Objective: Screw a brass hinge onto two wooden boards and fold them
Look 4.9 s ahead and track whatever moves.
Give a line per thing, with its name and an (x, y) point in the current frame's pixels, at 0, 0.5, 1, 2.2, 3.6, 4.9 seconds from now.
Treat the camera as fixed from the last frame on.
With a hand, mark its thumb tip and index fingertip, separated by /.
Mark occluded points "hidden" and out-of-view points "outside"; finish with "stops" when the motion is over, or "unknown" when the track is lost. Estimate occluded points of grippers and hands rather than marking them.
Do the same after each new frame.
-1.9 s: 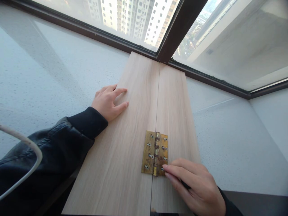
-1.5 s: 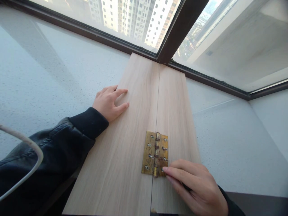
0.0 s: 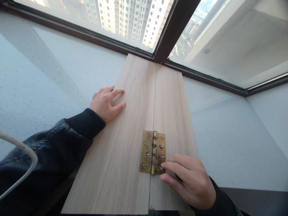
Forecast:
small black-handled screwdriver: hidden (206, 186) (207, 198) (218, 211) (197, 200) (186, 195)
left hand: (124, 102)/(123, 91) (124, 102)/(122, 91) (124, 102)/(122, 91) (113, 112)/(96, 125) (125, 185)/(127, 159) (110, 151)/(112, 150)
right hand: (164, 174)/(163, 169) (233, 182)/(235, 200) (209, 196)/(211, 213) (226, 207)/outside (194, 204)/(191, 191) outside/(183, 181)

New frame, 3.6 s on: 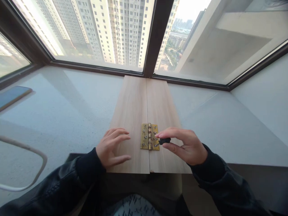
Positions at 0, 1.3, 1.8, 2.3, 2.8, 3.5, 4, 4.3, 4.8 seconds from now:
left hand: (130, 155)/(130, 139) (119, 136)/(120, 135) stops
right hand: (163, 145)/(159, 136) (156, 152)/(162, 140) (155, 150)/(170, 147) (168, 142)/(158, 144) (161, 144)/(158, 134) (170, 149)/(161, 140) (169, 151)/(159, 141) (164, 150)/(167, 139) (166, 148)/(170, 141)

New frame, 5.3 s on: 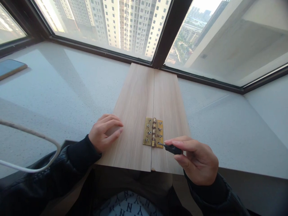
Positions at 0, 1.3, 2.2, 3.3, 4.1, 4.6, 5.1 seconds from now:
right hand: (172, 154)/(173, 144) (170, 151)/(167, 140) (174, 156)/(177, 146) (173, 152)/(175, 144) (170, 149)/(172, 139) (174, 153)/(177, 144) (177, 155)/(173, 147)

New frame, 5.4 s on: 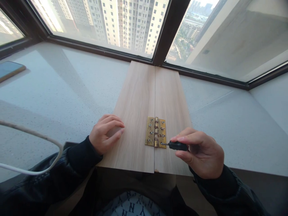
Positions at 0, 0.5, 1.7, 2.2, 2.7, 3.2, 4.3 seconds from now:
right hand: (174, 153)/(179, 143) (178, 151)/(178, 141) (178, 153)/(173, 144) (181, 154)/(173, 145) (178, 151)/(172, 142) (175, 153)/(174, 143) (173, 155)/(173, 145)

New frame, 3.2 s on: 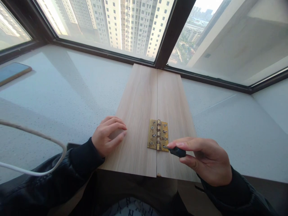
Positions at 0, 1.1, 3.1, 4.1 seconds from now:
small black-handled screwdriver: (176, 151) (177, 152) (186, 149) (177, 115)
wide light wooden board: (136, 118) (136, 118) (137, 121) (176, 124)
narrow light wooden board: (175, 121) (175, 121) (175, 121) (178, 130)
left hand: (124, 131)/(126, 131) (124, 131)/(126, 131) (118, 165)/(118, 173) (172, 177)/(154, 147)
right hand: (179, 157)/(179, 147) (177, 159)/(177, 149) (186, 152)/(196, 150) (195, 114)/(190, 109)

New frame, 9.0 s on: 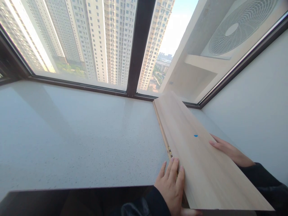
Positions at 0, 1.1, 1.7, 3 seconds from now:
wide light wooden board: (200, 151) (198, 149) (194, 146) (191, 152)
brass hinge: (171, 154) (169, 154) (165, 153) (162, 151)
left hand: outside/(186, 168) (191, 198)/(186, 173) (186, 199)/(180, 170) (188, 212)/(179, 172)

